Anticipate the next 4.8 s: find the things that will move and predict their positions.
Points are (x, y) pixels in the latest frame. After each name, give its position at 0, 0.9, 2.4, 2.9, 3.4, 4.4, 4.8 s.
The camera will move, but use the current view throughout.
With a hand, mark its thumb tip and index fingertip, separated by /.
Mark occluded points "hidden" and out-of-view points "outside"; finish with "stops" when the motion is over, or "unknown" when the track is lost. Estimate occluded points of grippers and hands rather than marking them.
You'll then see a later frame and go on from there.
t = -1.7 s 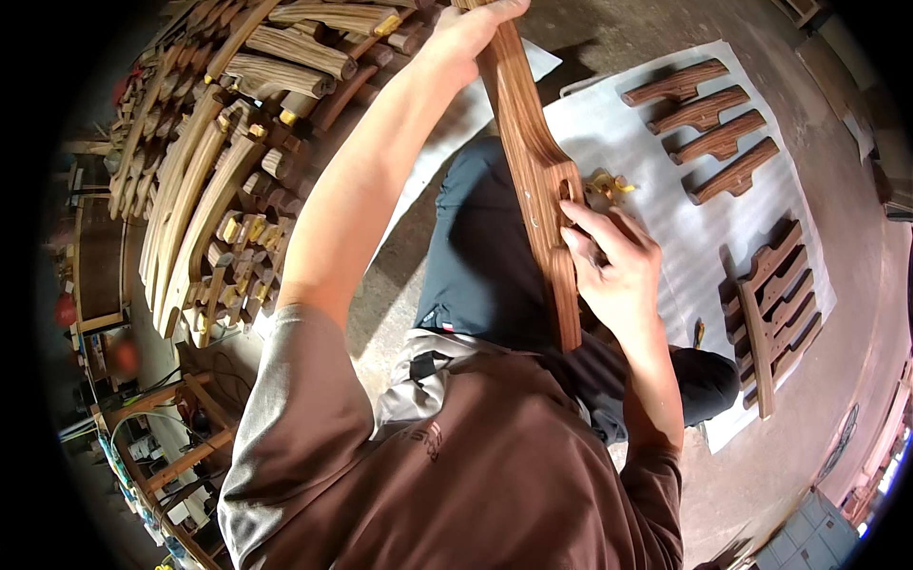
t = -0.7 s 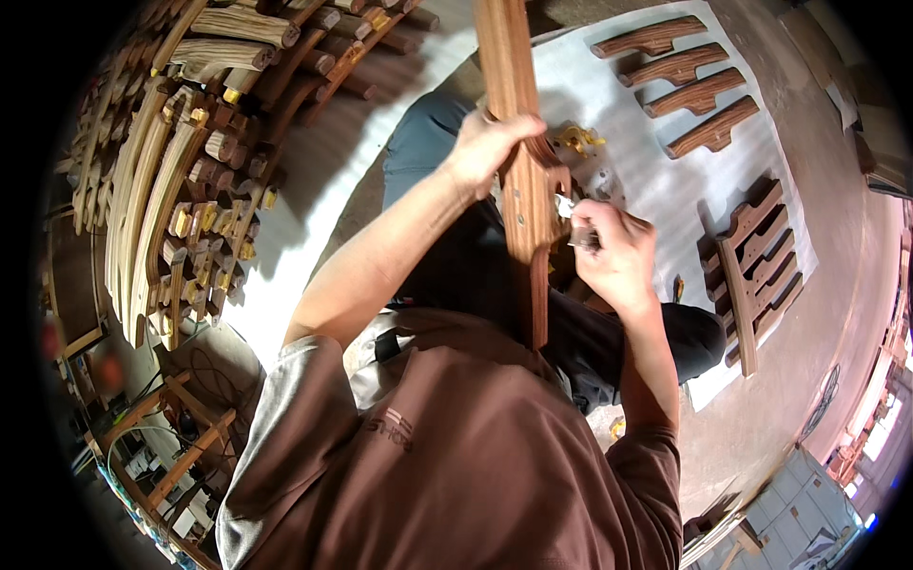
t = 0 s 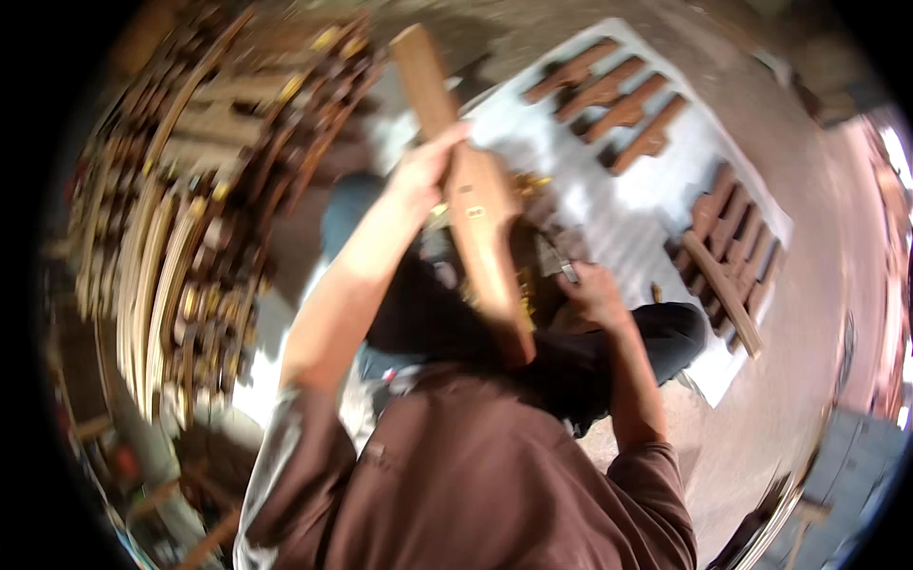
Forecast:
shaped wooden piece: (478, 207) (562, 101) (580, 100) (581, 82) (585, 94) (678, 144) (675, 146)
small metal knife: (565, 266) (605, 183) (644, 152) (584, 236) (615, 151) (650, 179) (642, 176)
left hand: (459, 124)/(457, 132) (529, 129)/(524, 125) (483, 202)/(496, 168) (490, 177)/(502, 141) (474, 174)/(482, 144) (467, 184)/(480, 154) (464, 184)/(480, 152)
right hand: (560, 271)/(566, 272) (597, 191)/(608, 181) (641, 159)/(647, 160) (595, 238)/(597, 240) (608, 159)/(618, 147) (641, 179)/(654, 191) (636, 172)/(651, 186)

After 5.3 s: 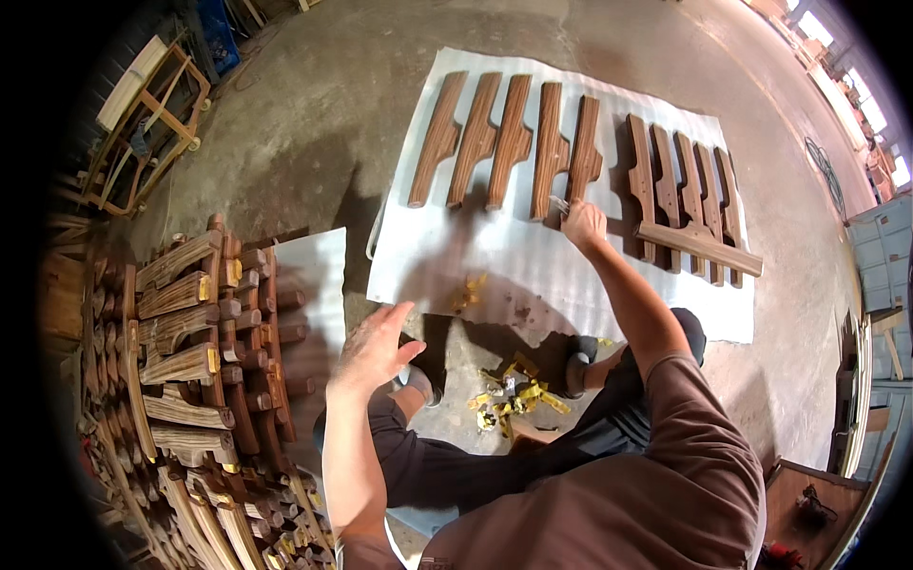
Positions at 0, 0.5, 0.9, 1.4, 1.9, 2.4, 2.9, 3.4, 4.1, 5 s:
shaped wooden piece: (586, 154) (589, 156) (580, 151) (576, 150) (578, 156) (566, 159) stops
shaped wooden piece: hidden hidden hidden hidden hidden hidden (132, 414) (130, 363) (139, 346) (452, 250)
small metal knife: (561, 205) (578, 208) (578, 201) (568, 200) (543, 238) (552, 305) (570, 285) (565, 262) (548, 271) (546, 194)
yellow tape strip: hidden hidden hidden hidden hidden hidden (155, 493) (151, 459) hidden hidden
left hand: (419, 346)/(409, 304) (412, 366)/(400, 326) (422, 364)/(412, 322) (421, 366)/(412, 326) (468, 345)/(472, 311) (611, 562)/(632, 558) (208, 427)/(194, 413) (166, 432)/(148, 431) (158, 395)/(150, 403) (477, 374)/(450, 323)
right hand: (571, 214)/(575, 212) (565, 218)/(584, 217) (564, 217)/(582, 212) (554, 215)/(571, 210) (558, 245)/(557, 244) (561, 311)/(562, 304) (586, 291)/(582, 282) (574, 271)/(571, 267) (555, 270)/(553, 266) (505, 204)/(510, 191)

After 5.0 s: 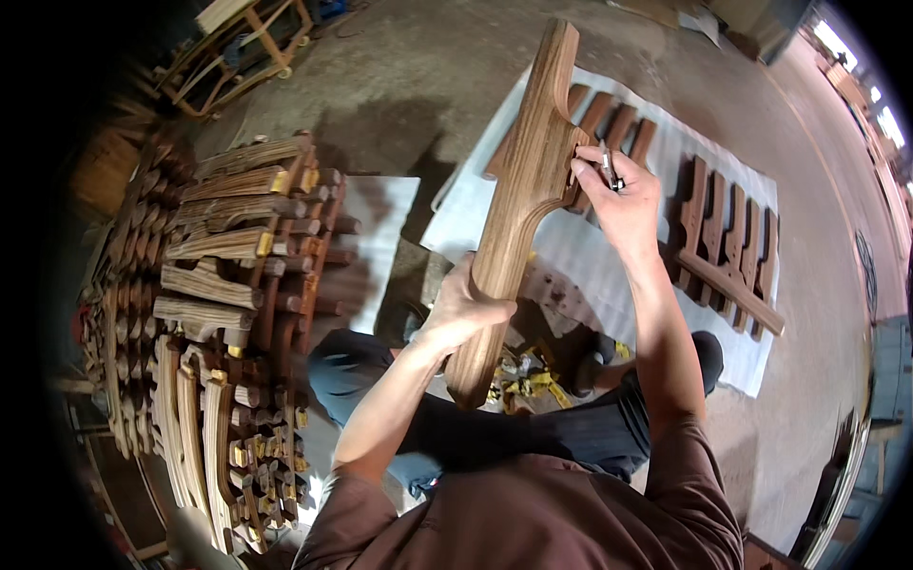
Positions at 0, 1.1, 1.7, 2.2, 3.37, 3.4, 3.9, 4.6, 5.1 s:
shaped wooden piece: (535, 171) (435, 205) (431, 207) (435, 230) (463, 222) (466, 227) (496, 246) (401, 227) (419, 253)
small metal knife: (609, 168) (565, 295) (548, 269) (565, 269) (591, 219) (594, 216) (592, 219) (552, 306) (539, 332)
yellow tape strip: hidden (446, 282) (501, 256) (495, 267) (499, 207) (507, 208) (486, 222) (548, 370) hidden
left hand: (512, 306)/(499, 261) (431, 177)/(452, 190) (449, 176)/(456, 182) (459, 205)/(467, 213) (465, 242)/(482, 209) (467, 249)/(486, 216) (487, 264)/(503, 236) (358, 184)/(353, 160) (327, 189)/(326, 173)
right hand: (576, 166)/(582, 159) (537, 302)/(537, 294) (516, 274)/(518, 271) (545, 261)/(545, 256) (570, 209)/(574, 205) (573, 207)/(576, 203) (561, 204)/(559, 199) (547, 355)/(553, 352) (551, 342)/(552, 337)

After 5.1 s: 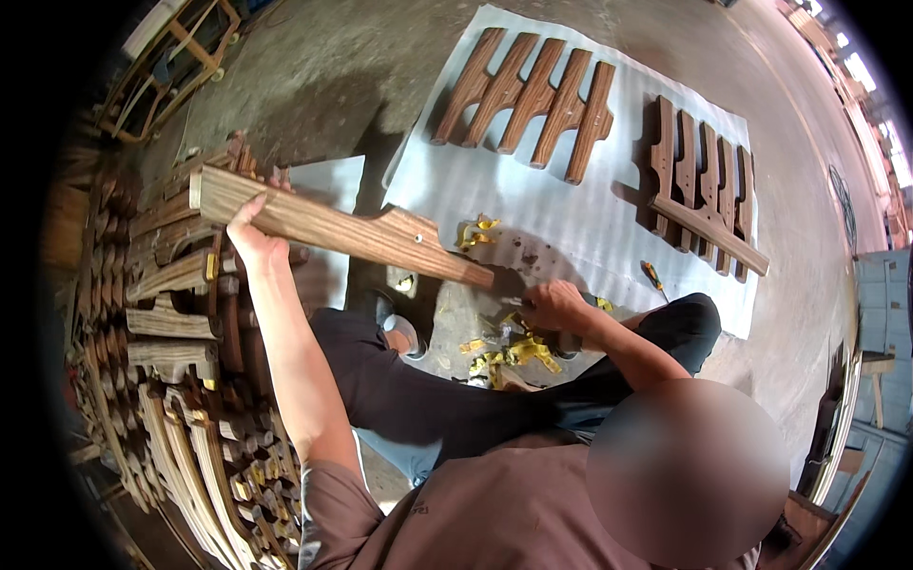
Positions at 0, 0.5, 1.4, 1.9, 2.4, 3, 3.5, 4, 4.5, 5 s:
shaped wooden piece: (374, 238) (395, 225) (509, 132) (495, 133) (513, 133) stops
shaped wooden piece: (171, 356) (171, 356) (171, 356) (171, 356) (160, 364) (160, 376) (120, 352) (338, 207) (378, 202) (366, 205)
small metal knife: (515, 301) hidden hidden hidden hidden hidden (543, 228) (473, 216) (445, 229) (532, 230)
yellow tape strip: hidden hidden hidden hidden hidden hidden hidden (359, 196) (410, 239) (498, 252)
left hand: (261, 194)/(259, 175) (276, 185)/(283, 176) (382, 270)/(374, 234) (375, 238)/(362, 219) (196, 329)/(171, 348) (194, 323)/(194, 329) (144, 368)/(152, 326) (323, 249)/(366, 216) (410, 265)/(388, 225) (374, 228)/(381, 212)
right hand: (529, 310)/(530, 304) (487, 263)/(487, 244) (559, 170)/(562, 148) (565, 187)/(568, 181) (548, 239)/(561, 231) (550, 261)/(543, 236) (541, 240)/(547, 236) (432, 225)/(427, 201) (424, 229)/(418, 217) (505, 248)/(511, 247)

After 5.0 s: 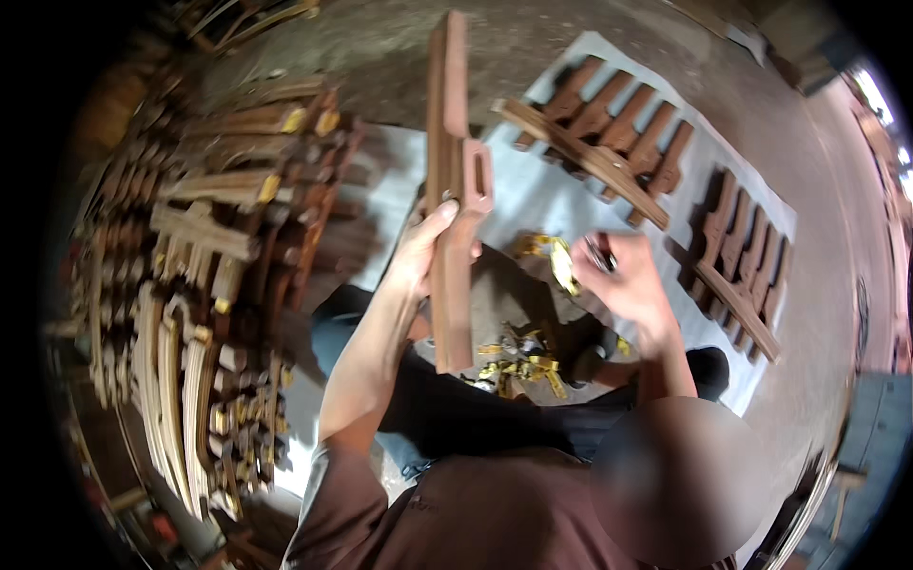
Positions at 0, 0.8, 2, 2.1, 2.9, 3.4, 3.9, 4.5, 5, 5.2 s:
shaped wooden piece: (455, 185) (457, 139) (401, 346) (399, 347) (412, 337) (394, 341) (430, 224) (446, 131) (535, 204) (580, 222)
small metal knife: (601, 255) (689, 251) (590, 282) (591, 299) (588, 291) (695, 258) hidden hidden (637, 277) (640, 268)
yellow tape strip: hidden (619, 14) (552, 305) (551, 303) (547, 295) (697, 288) hidden hidden hidden hidden
left hand: (454, 209)/(458, 196) (417, 236)/(389, 157) (477, 337)/(472, 295) (477, 336)/(473, 295) (466, 342)/(468, 297) (462, 326)/(456, 286) (466, 233)/(447, 167) (304, 47)/(287, 61) (401, 148)/(413, 160) (458, 166)/(464, 173)
right hand: (572, 265)/(576, 265) (669, 239)/(658, 221) (561, 298)/(564, 298) (561, 299)/(564, 295) (567, 290)/(572, 287) (646, 247)/(653, 230) (560, 328)/(558, 316) (547, 335)/(543, 330) (582, 268)/(582, 244) (593, 255)/(588, 222)

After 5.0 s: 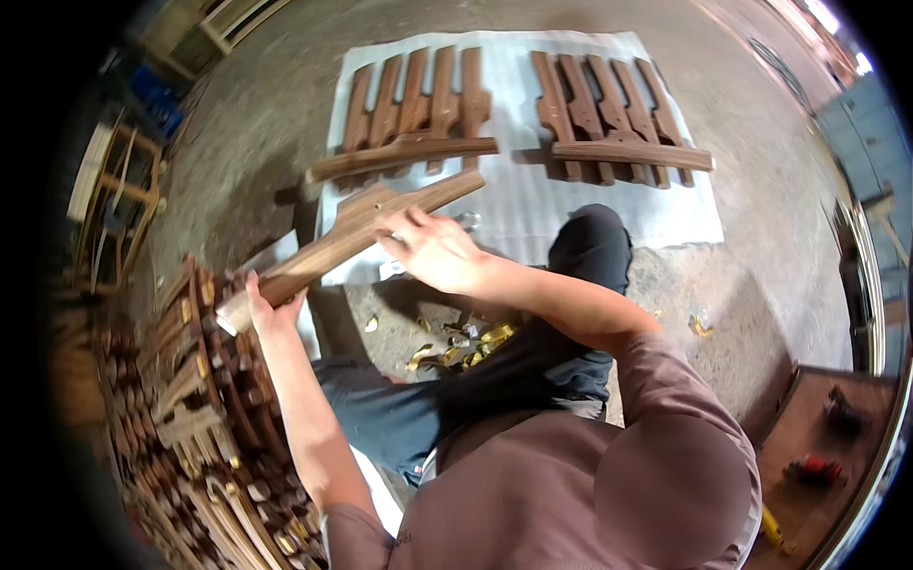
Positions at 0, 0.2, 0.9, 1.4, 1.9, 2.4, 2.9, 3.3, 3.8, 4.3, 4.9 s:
shaped wooden piece: (359, 231) (406, 214) (419, 154) (425, 122) (406, 117) (416, 115) stops
shaped wooden piece: (192, 414) (192, 414) (192, 414) (192, 414) (192, 414) (195, 404) (190, 405) (221, 353) (326, 254) (356, 246) (315, 285)
small metal knife: (464, 222) (475, 209) (400, 162) (399, 118) (417, 144) (444, 183) (443, 235) (390, 233) (315, 292) (353, 273) (452, 288)
left hand: (251, 267)/(272, 266) (291, 250)/(309, 247) (342, 251)/(344, 250) (377, 321)/(366, 291) (370, 303)/(361, 283) (191, 366)/(180, 396) (192, 412)/(197, 412) (231, 389)/(223, 387) (336, 341)/(288, 321) (359, 334)/(309, 310) (303, 386)/(262, 350)
right hand: (410, 253)/(393, 236) (424, 233)/(400, 212) (417, 176)/(399, 141) (411, 130)/(400, 109) (396, 118)/(397, 108) (439, 196)/(442, 192) (423, 243)/(429, 246) (379, 253)/(373, 245) (306, 312)/(291, 288) (343, 284)/(338, 274) (443, 292)/(443, 286)

